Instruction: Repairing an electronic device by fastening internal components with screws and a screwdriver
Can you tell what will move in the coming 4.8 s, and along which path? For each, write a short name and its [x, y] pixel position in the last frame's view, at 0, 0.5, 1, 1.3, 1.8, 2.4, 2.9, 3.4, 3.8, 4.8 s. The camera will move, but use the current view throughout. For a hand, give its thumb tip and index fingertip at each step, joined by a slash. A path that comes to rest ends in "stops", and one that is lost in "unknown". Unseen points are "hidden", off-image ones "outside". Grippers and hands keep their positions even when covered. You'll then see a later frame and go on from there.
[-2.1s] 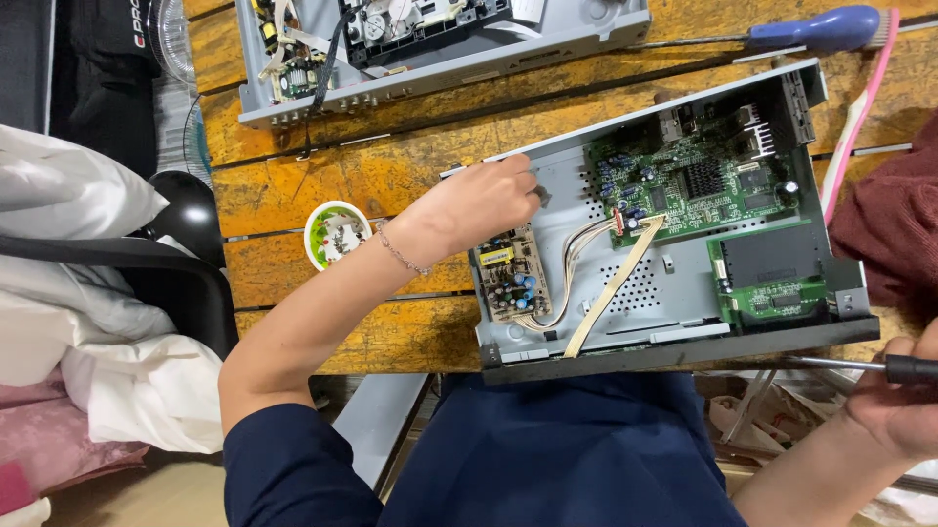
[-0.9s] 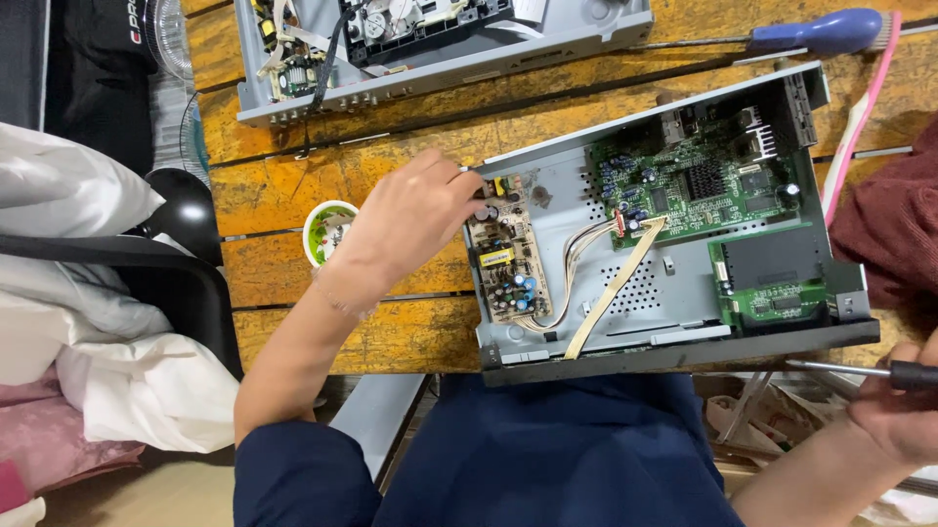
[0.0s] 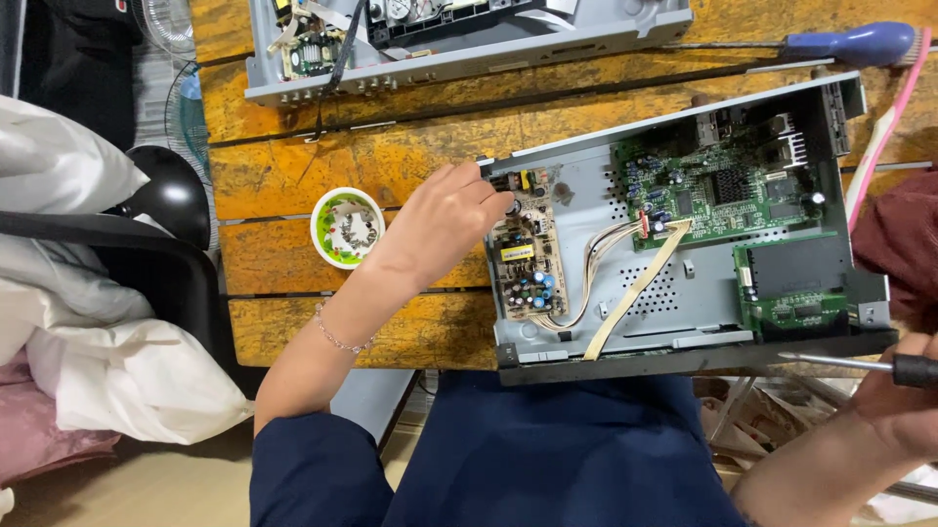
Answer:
black-handled screwdriver: [891, 367] [634, 186] [597, 193] [601, 190] [595, 180] [566, 168] [557, 170] [560, 161] [550, 173] [531, 160]
left hand: [497, 217]/[498, 202] [536, 215]/[540, 188] [532, 201]/[535, 181] [529, 200]/[533, 181] [529, 204]/[534, 180] [525, 201]/[531, 186] [530, 200]/[514, 191] [528, 202]/[524, 182] [529, 203]/[518, 189] [537, 201]/[516, 190]
right hand: [866, 341]/[875, 341] [601, 208]/[617, 174] [570, 211]/[581, 184] [573, 209]/[584, 182] [566, 200]/[583, 172] [548, 185]/[557, 166] [559, 186]/[541, 145] [559, 176]/[550, 147] [563, 191]/[539, 158] [581, 194]/[528, 167]

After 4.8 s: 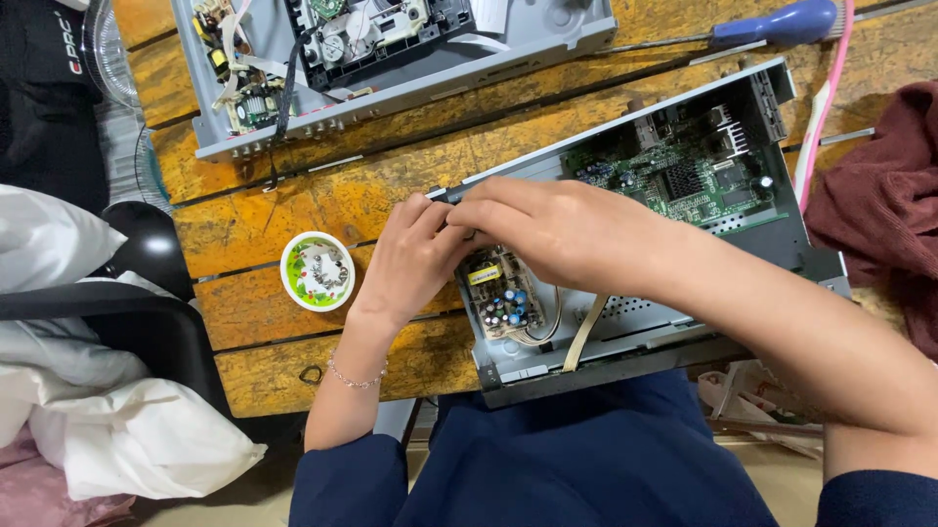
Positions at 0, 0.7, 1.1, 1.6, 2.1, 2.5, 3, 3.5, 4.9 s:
black-handled screwdriver: [459, 205] [477, 221] [461, 205] [455, 206] [472, 235] [469, 239] [472, 216] [486, 214] [531, 173]
left hand: [484, 231]/[463, 223] [477, 238]/[467, 222] [471, 235]/[466, 230] [477, 236]/[469, 225] [479, 237]/[465, 232] [458, 230]/[449, 232] [477, 235]/[463, 227] [472, 217]/[465, 225] [493, 213]/[477, 206]
right hand: [514, 229]/[456, 214] [495, 227]/[473, 217] [471, 234]/[458, 222] [474, 216]/[445, 193] [498, 243]/[475, 252] [408, 270]/[455, 276] [438, 209]/[508, 171] [454, 246]/[464, 219] [525, 171]/[515, 144]

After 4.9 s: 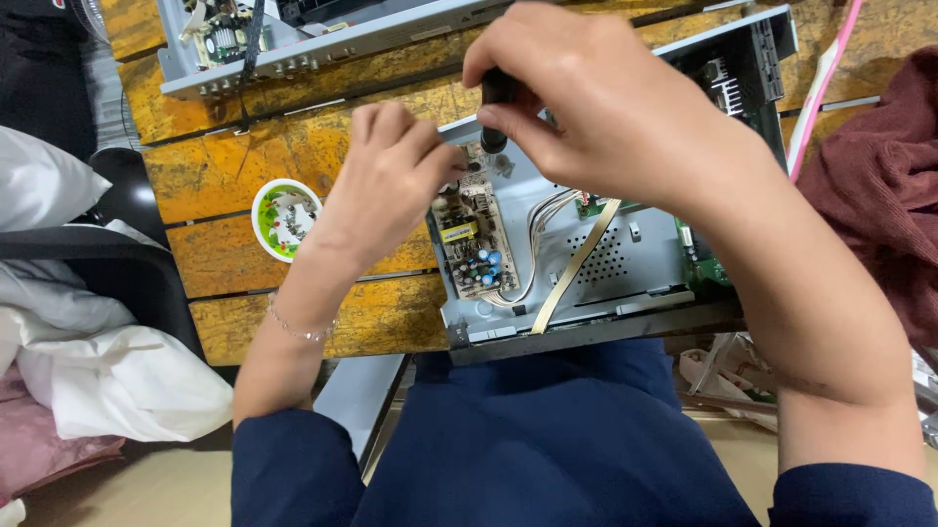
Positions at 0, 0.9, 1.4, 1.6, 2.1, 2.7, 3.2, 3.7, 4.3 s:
black-handled screwdriver: [495, 117] [475, 111] [475, 112] [475, 111] [478, 109] stops
left hand: [466, 167]/[449, 157] [440, 187]/[448, 189] [442, 187]/[449, 188] [443, 187]/[449, 188] [442, 187]/[449, 188] [447, 188]/[449, 190] [447, 189]/[449, 189] [448, 189]/[448, 192] [405, 190]/[409, 185]
right hand: [490, 116]/[478, 82] [471, 119]/[464, 96] [475, 126]/[463, 97] [473, 126]/[465, 97] [475, 122]/[467, 95] [477, 124]/[466, 94] [476, 126]/[464, 96] [474, 122]/[465, 92] [478, 114]/[466, 84]

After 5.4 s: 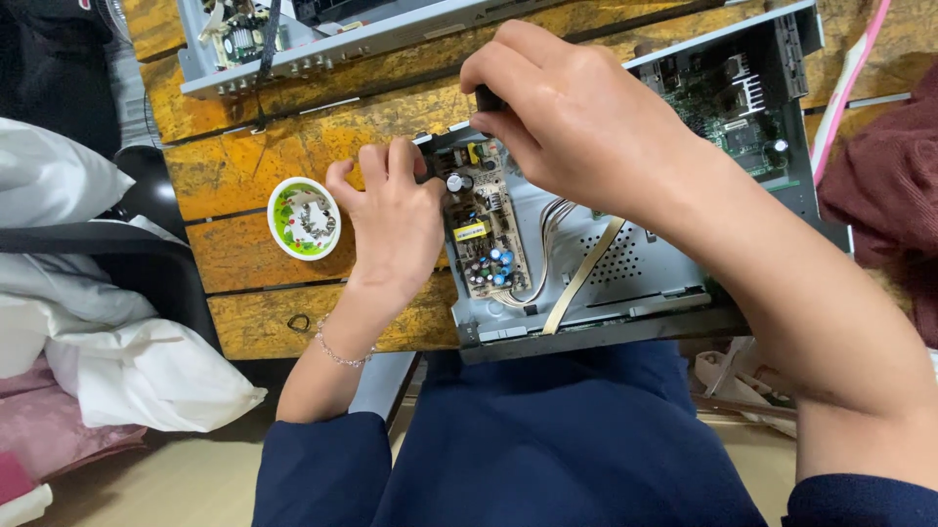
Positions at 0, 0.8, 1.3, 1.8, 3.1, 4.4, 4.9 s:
black-handled screwdriver: [487, 104] [483, 105] [478, 93] [398, 207] [396, 206] [384, 196] [374, 192]
left hand: [424, 181]/[419, 193] [424, 180]/[420, 196] [422, 190]/[412, 170] [456, 246]/[395, 202] [463, 244]/[446, 223] stops
right hand: [484, 112]/[473, 85] [478, 116]/[473, 90] [472, 100]/[463, 73] [424, 207]/[391, 191] [427, 199]/[384, 189] [378, 212]/[377, 177] [400, 196]/[322, 158]

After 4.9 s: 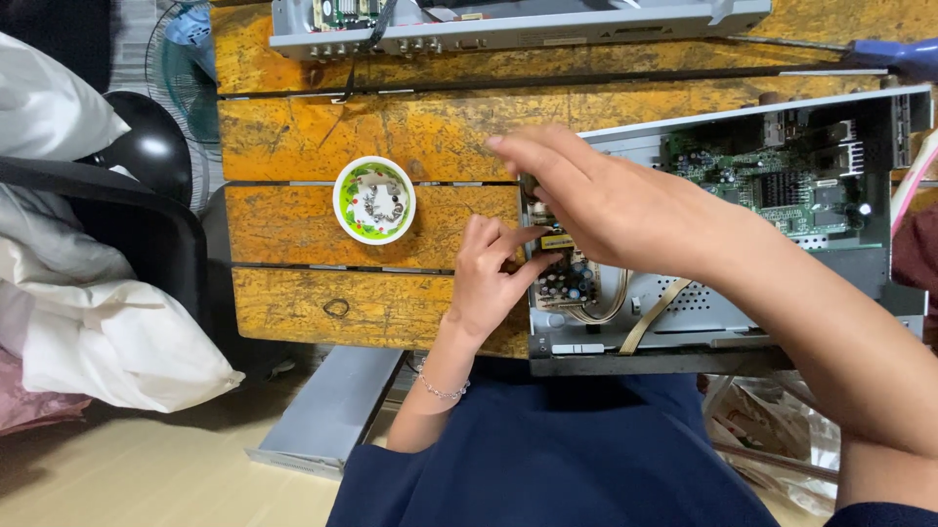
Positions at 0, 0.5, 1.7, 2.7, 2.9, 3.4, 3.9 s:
black-handled screwdriver: [532, 187] [527, 187] [524, 198] [519, 220] [531, 201] [515, 199] [530, 235]
left hand: [556, 254]/[544, 229] [556, 255]/[544, 228] [556, 257]/[544, 230] [557, 260]/[543, 235] [553, 262]/[540, 239] [560, 258]/[544, 233] [547, 247]/[524, 255]
right hand: [552, 196]/[493, 143] [520, 195]/[488, 148] [515, 200]/[483, 154] [508, 205]/[475, 183] [503, 203]/[503, 174] [458, 228]/[522, 235] [484, 155]/[502, 208]

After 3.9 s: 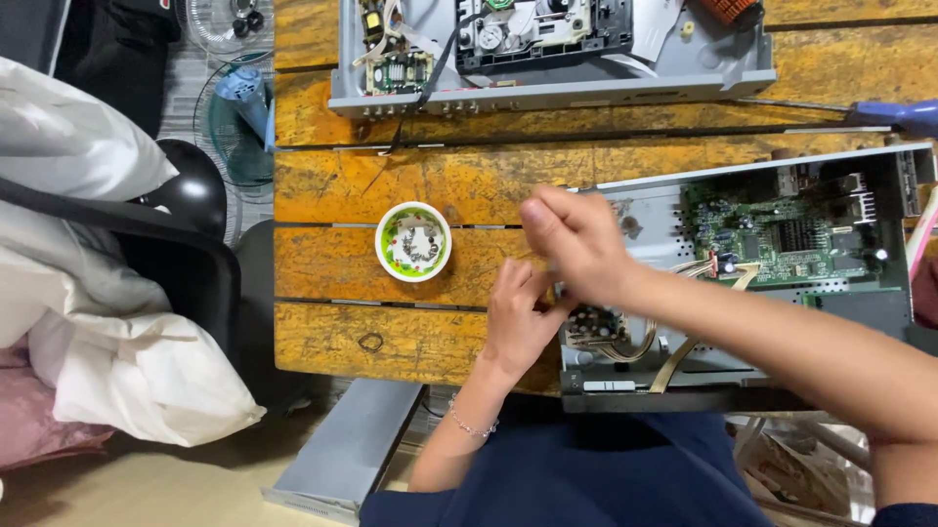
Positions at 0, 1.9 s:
black-handled screwdriver: [561, 278] [819, 354]
left hand: [573, 289]/[551, 297] [611, 337]/[615, 306]
right hand: [520, 207]/[535, 253] [911, 392]/outside

